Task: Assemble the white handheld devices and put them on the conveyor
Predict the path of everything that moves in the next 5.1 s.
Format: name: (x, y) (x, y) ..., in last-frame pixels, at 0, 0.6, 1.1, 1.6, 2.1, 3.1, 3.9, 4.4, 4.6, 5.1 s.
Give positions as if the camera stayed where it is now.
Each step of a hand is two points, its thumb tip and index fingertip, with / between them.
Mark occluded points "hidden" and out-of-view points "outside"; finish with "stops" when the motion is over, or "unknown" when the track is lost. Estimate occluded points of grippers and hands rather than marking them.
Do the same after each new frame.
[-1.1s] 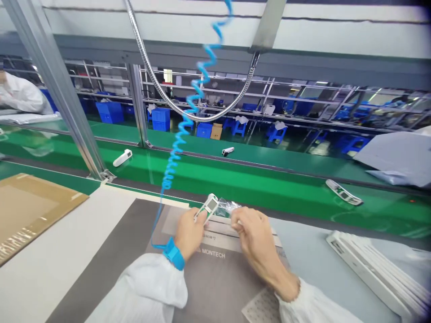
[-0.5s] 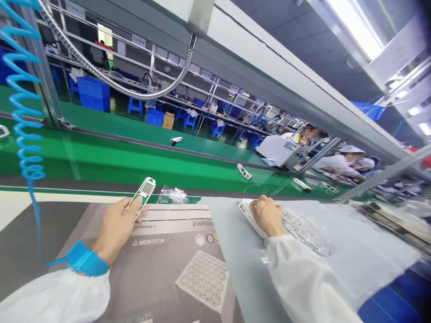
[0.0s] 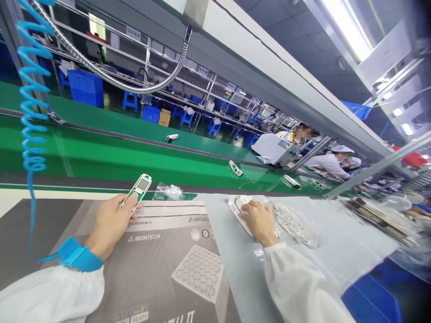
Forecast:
white handheld device: (137, 194) (149, 193) (164, 200) (169, 200) (180, 211) (105, 154) (48, 146) stops
white plastic cover: (238, 214) (211, 215) (166, 206) hidden hidden hidden hidden hidden hidden hidden
left hand: (141, 193)/(140, 205) (147, 192)/(152, 198) (165, 208)/(163, 201) (169, 211)/(169, 199) (176, 224)/(168, 215) (100, 167)/(102, 158) (141, 211)/(145, 211) (142, 210)/(144, 210) (141, 211)/(146, 205) (133, 225)/(152, 186)
right hand: (242, 211)/(243, 212) (210, 207)/(210, 211) (167, 205)/(165, 198) (175, 200)/(168, 198) (194, 192)/(182, 201) (170, 204)/(169, 200) (165, 217)/(167, 203) stops

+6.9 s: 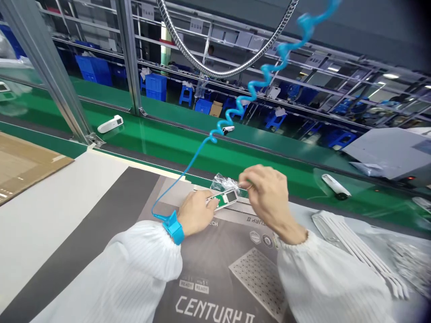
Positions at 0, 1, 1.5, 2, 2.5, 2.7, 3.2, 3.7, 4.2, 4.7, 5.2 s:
white handheld device: (223, 198) (204, 180) (195, 177) (229, 197) (250, 220) (234, 199) (231, 199) (182, 144) (163, 139) stops
white handheld device: (335, 186) (335, 186) (335, 186) (335, 186) (335, 186) (335, 186) (335, 186) (335, 186) (335, 186) (335, 186) (260, 170)
white plastic cover: hidden (333, 228) (225, 200) (231, 205) hidden hidden hidden hidden hidden hidden hidden
left hand: (219, 200)/(220, 209) (217, 180)/(212, 187) (212, 186)/(202, 183) (227, 203)/(227, 194) (244, 234)/(228, 218) (234, 205)/(227, 187) (232, 211)/(232, 195) (188, 147)/(183, 143) (206, 199)/(206, 189) (200, 194)/(202, 191) (203, 198)/(205, 194)
right hand: (246, 176)/(244, 182) (337, 238)/(335, 241) (236, 208)/(232, 192) (249, 203)/(242, 188) (270, 191)/(256, 205) (254, 192)/(239, 191) (247, 193)/(234, 191) (238, 193)/(232, 189) (237, 194)/(231, 191) (238, 189)/(233, 192) (264, 171)/(255, 170)

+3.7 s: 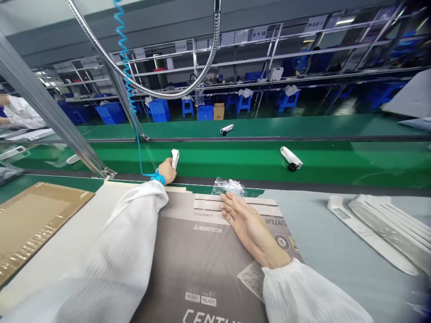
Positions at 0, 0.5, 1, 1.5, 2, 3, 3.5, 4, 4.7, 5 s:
white handheld device: (174, 160) (62, 159) stops
white handheld device: (291, 159) (291, 159) (291, 159) (256, 165) (193, 201) (184, 196) (168, 199) (188, 200) (225, 213) (209, 201)
white plastic cover: (369, 235) (369, 235) (369, 235) (369, 235) (369, 235) (364, 233) (362, 232) (222, 204) hidden hidden
left hand: (180, 160)/(177, 158) (206, 206)/(206, 196) (198, 203)/(201, 200) (202, 206)/(205, 202) (209, 200)/(215, 201) (198, 191)/(199, 195) (208, 194)/(206, 196) (215, 202)/(214, 192) (236, 226)/(230, 211) (225, 212)/(217, 199)
right hand: (231, 196)/(227, 192) (228, 197)/(226, 194) (233, 191)/(231, 194) (265, 165)/(257, 165) (222, 182)/(223, 179) (326, 198)/(311, 190) (350, 207)/(338, 204) (235, 189)/(231, 189) (254, 186)/(236, 199) (241, 186)/(225, 193)

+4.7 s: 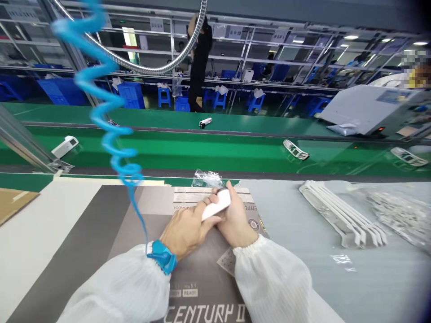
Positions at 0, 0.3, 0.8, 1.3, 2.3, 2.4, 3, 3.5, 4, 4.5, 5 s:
white handheld device: (216, 205) (206, 194) (192, 195) (151, 146) (97, 142) stops
white handheld device: (296, 149) (296, 149) (296, 149) (296, 149) (296, 149) (296, 149) (296, 149) (296, 149) (296, 149) (296, 149) (220, 146)
left hand: (216, 216)/(210, 203) (206, 204)/(198, 191) (199, 203)/(195, 191) (153, 152)/(148, 148) (177, 194)/(175, 184) (177, 194)/(175, 185) (177, 194)/(175, 185) (171, 195)/(174, 175) (167, 198)/(174, 181) (173, 191)/(177, 186) (175, 193)/(180, 185)
right hand: (233, 177)/(216, 190) (222, 178)/(208, 185) (212, 183)/(202, 185) (208, 186)/(204, 185) (200, 199)/(202, 189) (199, 201)/(202, 189) (200, 199)/(202, 190) (200, 200)/(202, 190) (201, 200)/(202, 190) (209, 187)/(209, 179) (222, 156)/(221, 151)

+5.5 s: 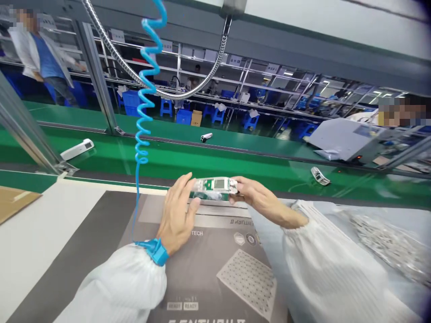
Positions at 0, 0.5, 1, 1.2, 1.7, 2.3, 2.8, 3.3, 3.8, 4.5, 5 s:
white handheld device: (214, 186) (204, 212) (184, 200) (184, 199) (176, 195) (190, 193) (201, 196) (180, 180) (203, 192) (216, 209) (214, 210)
white plastic cover: hidden hidden hidden hidden hidden (308, 214) (217, 221) (206, 214) (207, 215) (211, 216) hidden
left hand: (197, 199)/(197, 181) (208, 220)/(207, 223) (196, 206)/(191, 215) (197, 207)/(193, 215) (188, 200)/(184, 212) (189, 196)/(183, 208) (205, 204)/(193, 209) (173, 185)/(175, 187) (192, 197)/(190, 189) (204, 220)/(205, 209) (200, 220)/(201, 209)
right hand: (234, 183)/(224, 184) (216, 207)/(215, 207) (199, 188)/(197, 192) (201, 192)/(200, 194) (207, 193)/(206, 201) (306, 221)/(309, 220) (220, 218)/(212, 210) (213, 203)/(213, 199) (220, 205)/(222, 198) (219, 213)/(219, 205) (219, 217)/(217, 197)

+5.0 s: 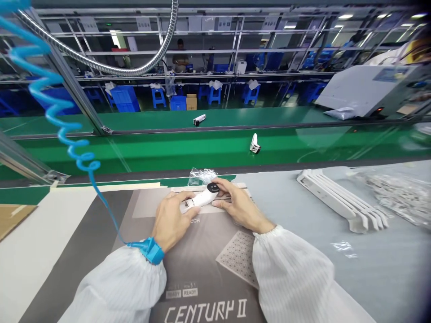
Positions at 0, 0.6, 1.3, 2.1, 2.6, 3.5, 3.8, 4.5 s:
white handheld device: (200, 197) (205, 202) (222, 208) (188, 202) (129, 146) (115, 153) stops
white handheld device: (255, 144) (255, 144) (255, 144) (255, 144) (255, 144) (217, 171) (198, 183) (192, 206)
left hand: (196, 208)/(196, 197) (200, 213)/(198, 204) (222, 229)/(208, 215) (194, 206)/(188, 196) (154, 152)/(149, 148) (198, 165)/(198, 163) (192, 193)/(184, 181) (201, 217)/(206, 207)
right hand: (215, 202)/(211, 182) (211, 208)/(211, 186) (234, 179)/(224, 193) (207, 185)/(200, 187) (200, 189)/(197, 190) (234, 172)/(219, 178) (186, 205)/(186, 204) (199, 197)/(199, 193)

